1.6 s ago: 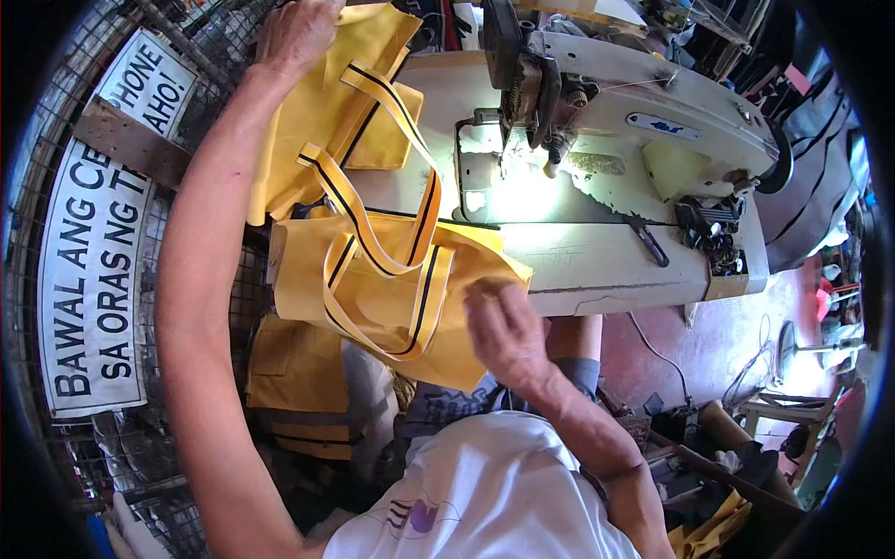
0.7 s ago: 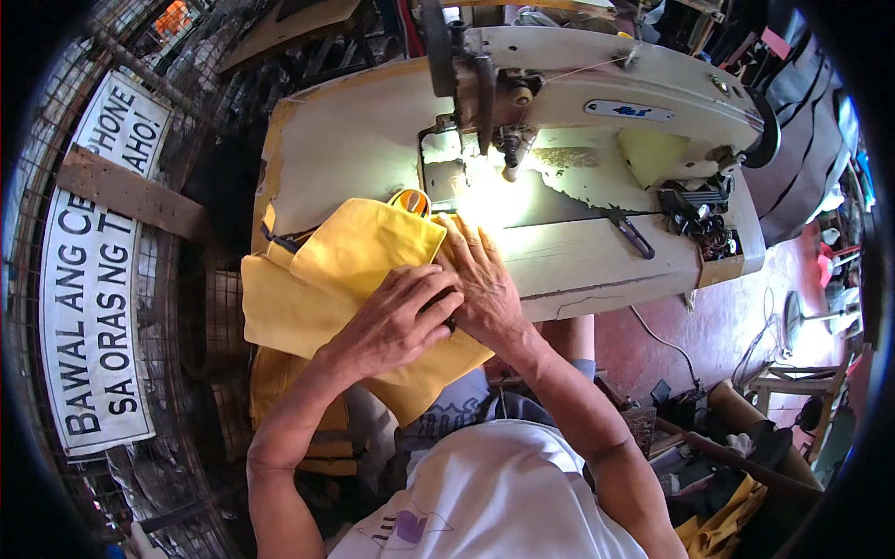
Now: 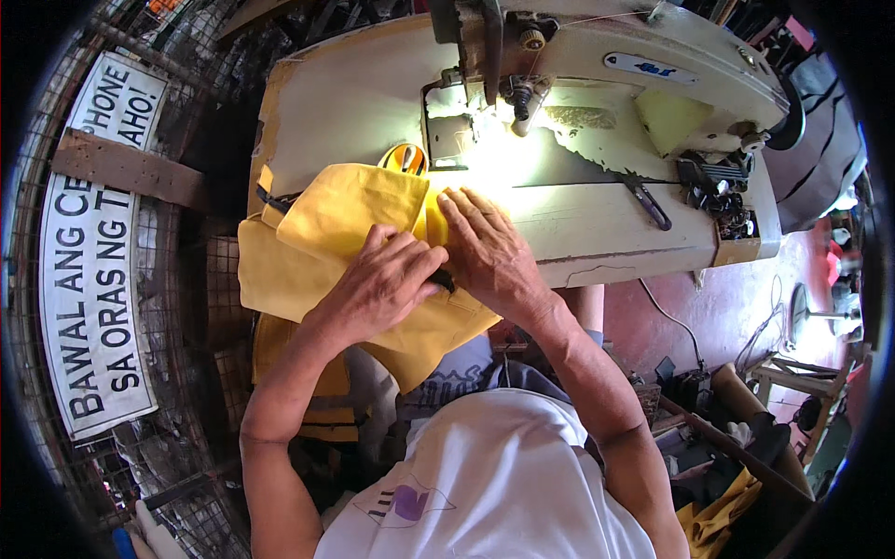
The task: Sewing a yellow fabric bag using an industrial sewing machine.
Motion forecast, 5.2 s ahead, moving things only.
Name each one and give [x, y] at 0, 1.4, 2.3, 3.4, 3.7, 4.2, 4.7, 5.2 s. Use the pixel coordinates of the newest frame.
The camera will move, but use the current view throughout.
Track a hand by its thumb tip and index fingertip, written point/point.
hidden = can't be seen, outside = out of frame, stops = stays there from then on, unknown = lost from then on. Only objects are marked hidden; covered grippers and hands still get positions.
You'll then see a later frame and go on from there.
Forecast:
yellow fabric bag panel with flap: [352, 266] [396, 252] [405, 236] [386, 241] [380, 235] [376, 208] [374, 208] [380, 214]
left hand: [434, 292]/[441, 259] [491, 233]/[504, 221] [481, 191]/[483, 178] [483, 212]/[492, 192] [473, 191]/[485, 173] [465, 168]/[474, 152] [460, 164]/[470, 143] [462, 160]/[475, 144]
right hand: [449, 253]/[450, 201] [446, 308]/[430, 280] [460, 275]/[434, 246] [492, 242]/[497, 188] [498, 230]/[504, 183] [489, 198]/[495, 159] [487, 195]/[490, 155] [518, 195]/[527, 156]

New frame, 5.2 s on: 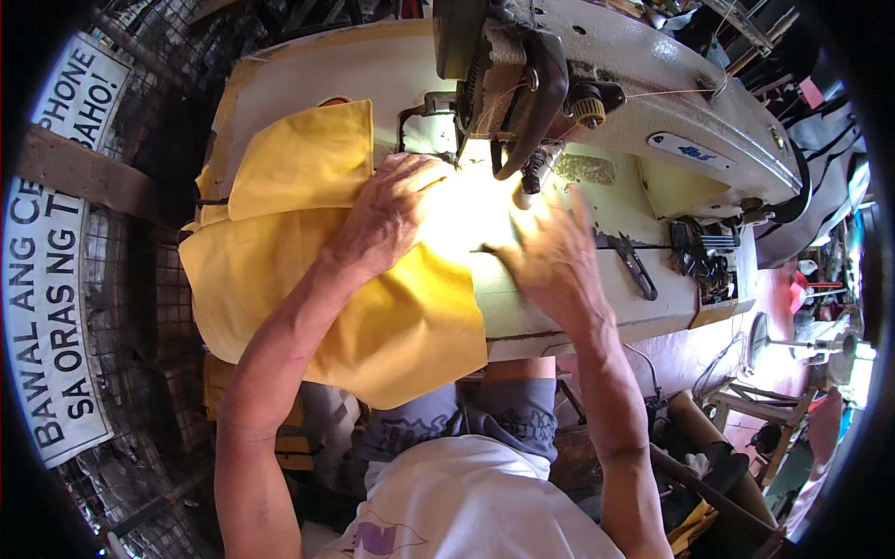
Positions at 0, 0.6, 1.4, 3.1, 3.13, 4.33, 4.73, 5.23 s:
yellow fabric bag panel with flap: [340, 263] [330, 262] [336, 268] [335, 284] [335, 280] [339, 271] stops
dark thread snips: [635, 267] [635, 267] [635, 267] [629, 254] [632, 255] [623, 218] stops
left hand: [440, 204]/[457, 186] [439, 201]/[452, 185] [456, 156]/[446, 143] [454, 251]/[455, 239] [452, 246]/[452, 235] [449, 171]/[445, 162] [447, 168]/[436, 163] [447, 166]/[440, 156]
right hand: [499, 246]/[514, 201] [677, 256]/[707, 233] [671, 254]/[685, 234] [627, 265]/[638, 255] [628, 264]/[640, 252] [587, 215]/[611, 196] stops

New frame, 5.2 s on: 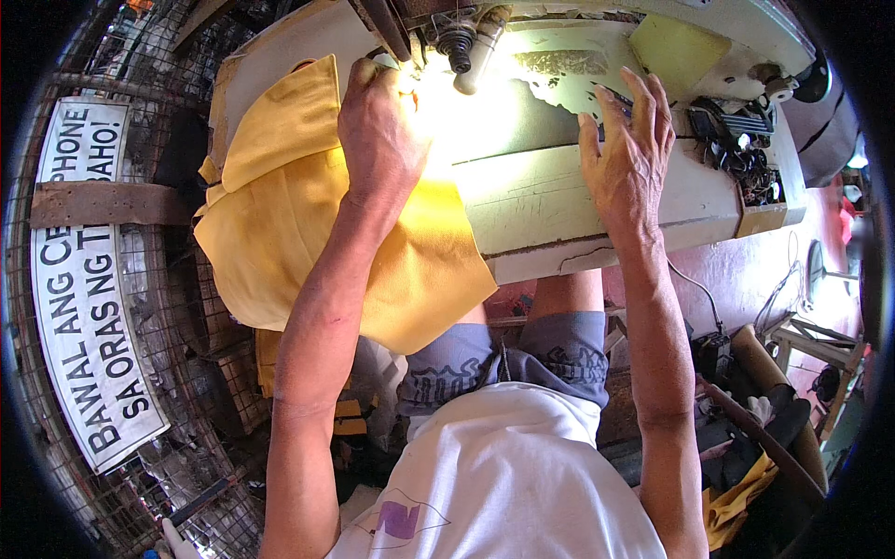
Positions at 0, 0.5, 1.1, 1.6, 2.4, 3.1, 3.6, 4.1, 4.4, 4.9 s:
left hand: [418, 91]/[409, 84] [418, 92]/[408, 93] [417, 90]/[408, 84] [459, 192]/[487, 149] [436, 108]/[431, 99] [435, 102]/[434, 95] [440, 103]/[438, 92] stops
right hand: [593, 119]/[604, 91] [472, 101]/[477, 79] [442, 85]/[450, 81] [506, 183]/[505, 176] [461, 97]/[464, 88] [482, 100]/[466, 86] [478, 96]/[465, 85] [476, 103]/[474, 81] [480, 99]/[465, 83] [477, 108]/[475, 76]

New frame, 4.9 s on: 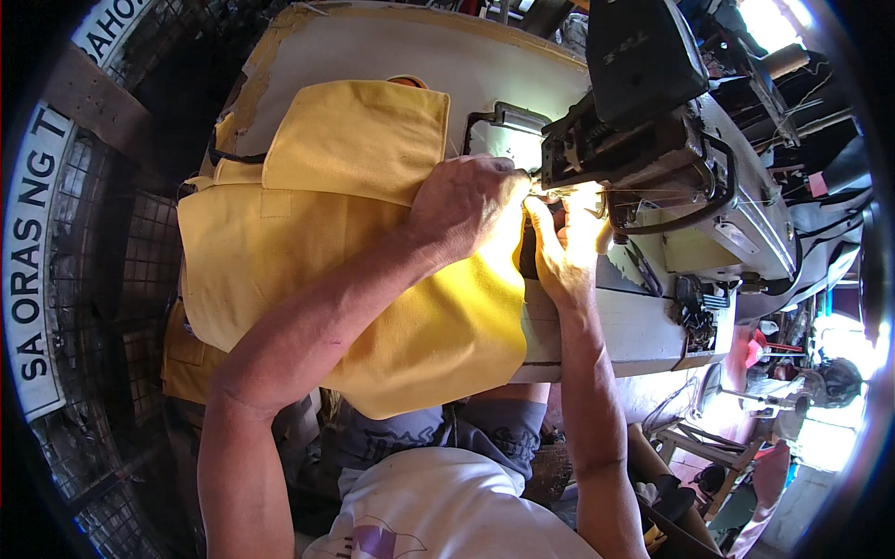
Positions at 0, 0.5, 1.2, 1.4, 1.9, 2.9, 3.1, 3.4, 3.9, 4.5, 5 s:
left hand: [511, 195]/[518, 187] [493, 219]/[516, 200] [499, 206]/[500, 191] [504, 210]/[506, 196] [501, 208]/[506, 194] [506, 200]/[504, 191] [505, 206]/[502, 196] [503, 214]/[503, 202] [499, 215]/[502, 204] [492, 204]/[500, 189] [470, 245]/[489, 218]
right hand: [532, 212]/[544, 183] [567, 199]/[573, 180] [536, 220]/[536, 208] [528, 226]/[525, 209] [543, 218]/[524, 186] [674, 293]/[701, 283] [673, 295]/[694, 283] [673, 296]/[696, 285] [672, 296]/[703, 285] [513, 378]/[509, 347] [488, 371]/[478, 336]

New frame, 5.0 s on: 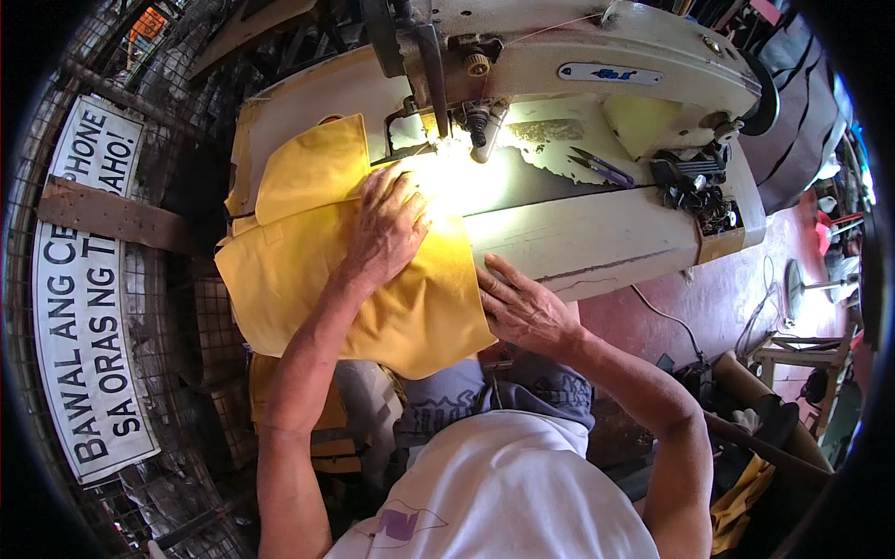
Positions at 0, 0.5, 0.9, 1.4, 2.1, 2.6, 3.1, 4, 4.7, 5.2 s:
left hand: [429, 214]/[434, 187] [433, 217]/[431, 198] [449, 229]/[440, 199] [457, 227]/[450, 196] [455, 217]/[451, 191] [458, 237]/[447, 206] [459, 238]/[447, 200] [448, 224]/[446, 187] [461, 372]/[453, 296] [430, 345]/[449, 302]
right hand: [493, 318]/[470, 288] [481, 343]/[460, 303] [484, 357]/[460, 309] [482, 356]/[457, 311] [478, 347]/[457, 306] [487, 336]/[462, 300] [466, 170]/[465, 163] [500, 285]/[485, 259] [480, 345]/[465, 298] [489, 322]/[468, 302]

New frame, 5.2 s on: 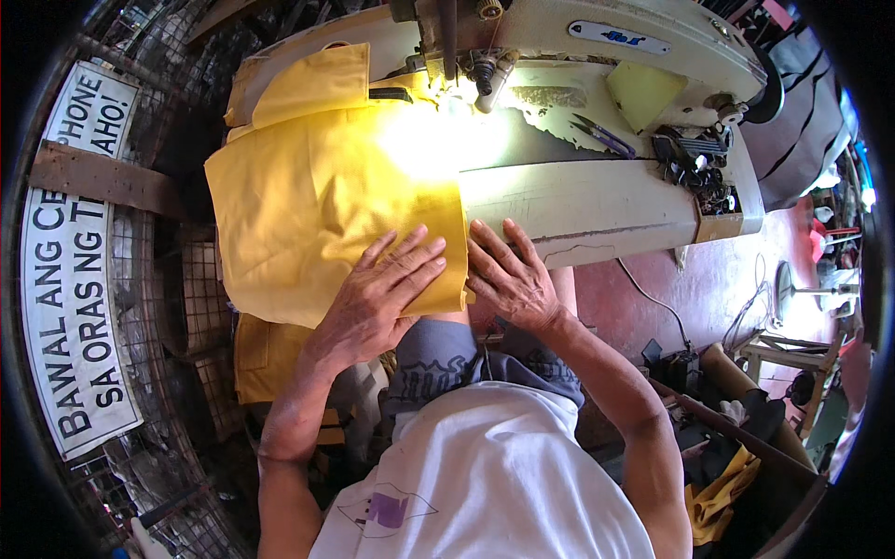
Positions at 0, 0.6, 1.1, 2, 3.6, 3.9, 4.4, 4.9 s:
yellow fabric bag panel with flap: [338, 193] [341, 200] [336, 207] [339, 183] [334, 172] [333, 173] [336, 178] [335, 182]
left hand: [421, 305]/[442, 260] [432, 314]/[448, 266] [450, 253]/[447, 200] [438, 191]/[434, 146] [428, 251]/[437, 223] [430, 253]/[442, 234] [437, 265]/[450, 237] [445, 272]/[457, 243]
right hand: [481, 287]/[461, 264] [488, 302]/[476, 285] [493, 307]/[485, 288] [489, 276]/[482, 252] [478, 279]/[466, 258] [474, 275]/[464, 250] [483, 284]/[466, 256] [481, 278]/[469, 254]

